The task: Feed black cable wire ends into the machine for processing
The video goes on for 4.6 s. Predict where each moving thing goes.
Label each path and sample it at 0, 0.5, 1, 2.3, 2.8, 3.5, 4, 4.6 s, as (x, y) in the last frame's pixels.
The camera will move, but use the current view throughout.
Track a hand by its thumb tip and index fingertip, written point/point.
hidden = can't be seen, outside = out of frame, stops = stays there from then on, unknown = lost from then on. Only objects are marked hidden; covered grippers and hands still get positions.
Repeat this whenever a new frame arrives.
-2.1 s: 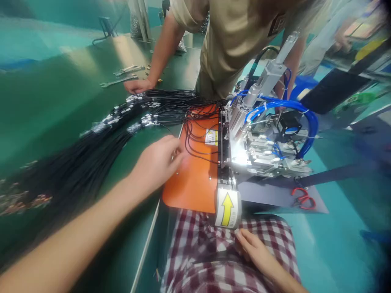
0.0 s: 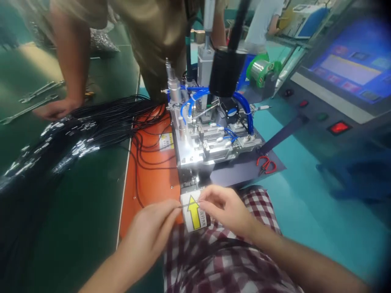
thin black cable: (136, 177) (149, 171) (150, 173) (148, 179) (144, 182) (145, 181) (147, 178) (153, 171)
left hand: (178, 211)/(182, 217) (197, 191)/(194, 192) (200, 199)/(192, 197) (197, 193)/(196, 198) (198, 194)/(196, 202) (198, 195)/(197, 202) (198, 191)/(194, 199) (200, 186)/(196, 196)
right hand: (197, 205)/(199, 205) (204, 191)/(203, 195) (198, 194)/(198, 197) (198, 195)/(203, 201) (200, 192)/(200, 196) (199, 193)/(204, 198) (200, 190)/(202, 194) (205, 183)/(199, 185)

